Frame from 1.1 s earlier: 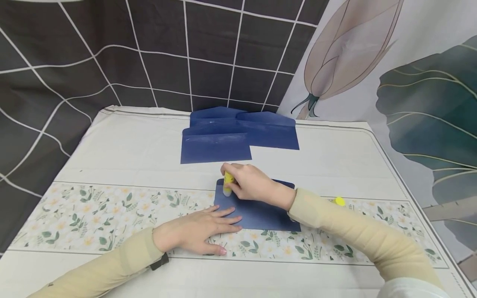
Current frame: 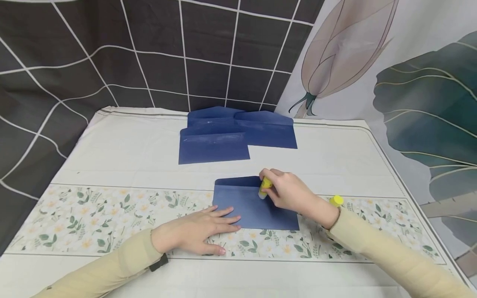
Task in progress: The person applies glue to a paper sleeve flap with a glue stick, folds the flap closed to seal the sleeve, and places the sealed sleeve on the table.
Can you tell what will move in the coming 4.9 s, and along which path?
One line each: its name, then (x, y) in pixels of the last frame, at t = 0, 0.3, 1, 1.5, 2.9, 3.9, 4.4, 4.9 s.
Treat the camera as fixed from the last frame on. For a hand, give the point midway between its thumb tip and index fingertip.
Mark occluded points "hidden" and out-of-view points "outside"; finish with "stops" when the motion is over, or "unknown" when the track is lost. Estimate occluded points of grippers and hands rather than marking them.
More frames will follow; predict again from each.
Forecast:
yellow glue stick: (265, 187) (279, 188) (292, 184) (281, 184) (233, 179) (215, 179) (228, 179) (243, 178)
right hand: (264, 186) (278, 187) (292, 184) (282, 184) (232, 180) (214, 179) (228, 178) (247, 178)

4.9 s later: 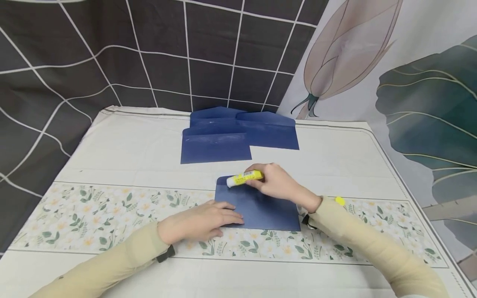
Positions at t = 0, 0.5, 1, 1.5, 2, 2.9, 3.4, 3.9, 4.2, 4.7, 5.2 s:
yellow glue stick: (244, 178) (269, 166) (275, 159) (271, 160) (271, 161) (270, 175) (265, 180) (263, 180) (262, 181) (262, 183) (270, 183)
left hand: (236, 230) (237, 226) (243, 197) (242, 192) (242, 193) (243, 201) (250, 206) (260, 213) (261, 215) (257, 214) (240, 210)
right hand: (248, 179) (273, 169) (280, 163) (277, 164) (277, 165) (275, 178) (270, 182) (268, 183) (267, 184) (268, 185) (276, 185)

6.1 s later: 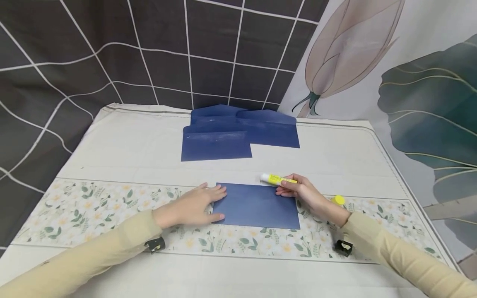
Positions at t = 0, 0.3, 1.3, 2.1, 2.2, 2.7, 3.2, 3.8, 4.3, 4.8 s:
yellow glue stick: (278, 180) (278, 179) (279, 178) (279, 179) (279, 179) (282, 180) (293, 177) (297, 174) (310, 175) (308, 181)
blue paper envelope: (257, 205) (257, 205) (256, 205) (256, 205) (256, 205) (257, 205) (256, 205) (248, 199) (207, 190) (158, 186)
left hand: (229, 205) (249, 204) (267, 217) (229, 212) (228, 212) (231, 197) (231, 199) (223, 190) (175, 172) (123, 169)
right hand: (284, 183) (284, 182) (284, 182) (284, 181) (285, 182) (289, 182) (301, 181) (304, 179) (318, 181) (317, 186)

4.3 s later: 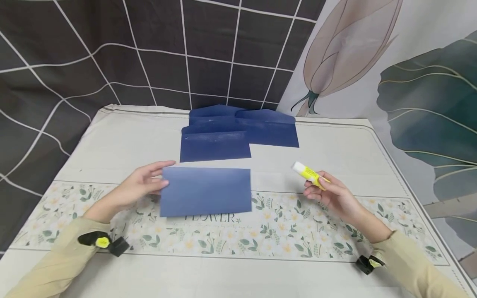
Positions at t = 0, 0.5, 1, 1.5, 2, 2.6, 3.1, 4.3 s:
yellow glue stick: (310, 175) (309, 181) (303, 195) (306, 195) (306, 202) stops
blue paper envelope: (206, 191) (156, 188) (138, 186) stops
left hand: (174, 173) (122, 170) (101, 175) (97, 176) (127, 161) (180, 131) (185, 128) (189, 122)
right hand: (318, 181) (317, 186) (311, 198) (314, 199) (315, 207) stops

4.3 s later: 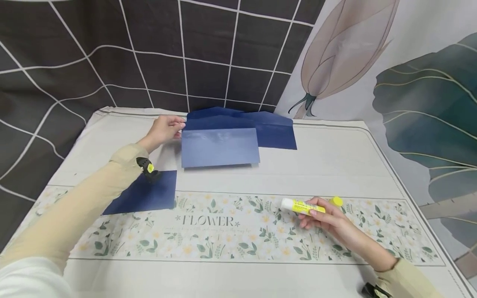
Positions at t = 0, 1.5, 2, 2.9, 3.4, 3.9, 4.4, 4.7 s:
yellow glue stick: (303, 207) (305, 209) (305, 209) (304, 207) (304, 204) (304, 195) (297, 193) (294, 189)
blue paper envelope: (220, 147) (249, 214) stops
left hand: (187, 124) (215, 184) (214, 187) (236, 230) (232, 234) stops
right hand: (312, 211) (315, 213) (315, 214) (313, 212) (313, 208) (311, 196) (299, 194) (296, 191)

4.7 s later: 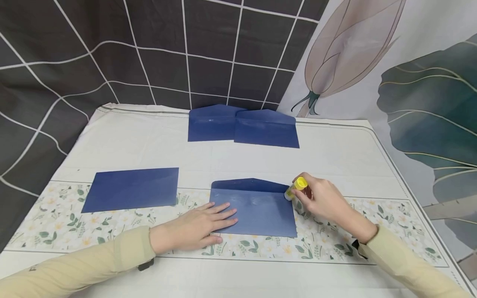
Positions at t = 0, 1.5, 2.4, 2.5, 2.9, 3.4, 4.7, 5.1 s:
yellow glue stick: (296, 188) (264, 184) (233, 182) (231, 182) (219, 181) (220, 185) (235, 194) (224, 185)
right hand: (298, 190) (263, 188) (232, 186) (229, 186) (218, 184) (220, 188) (237, 197) (223, 192)

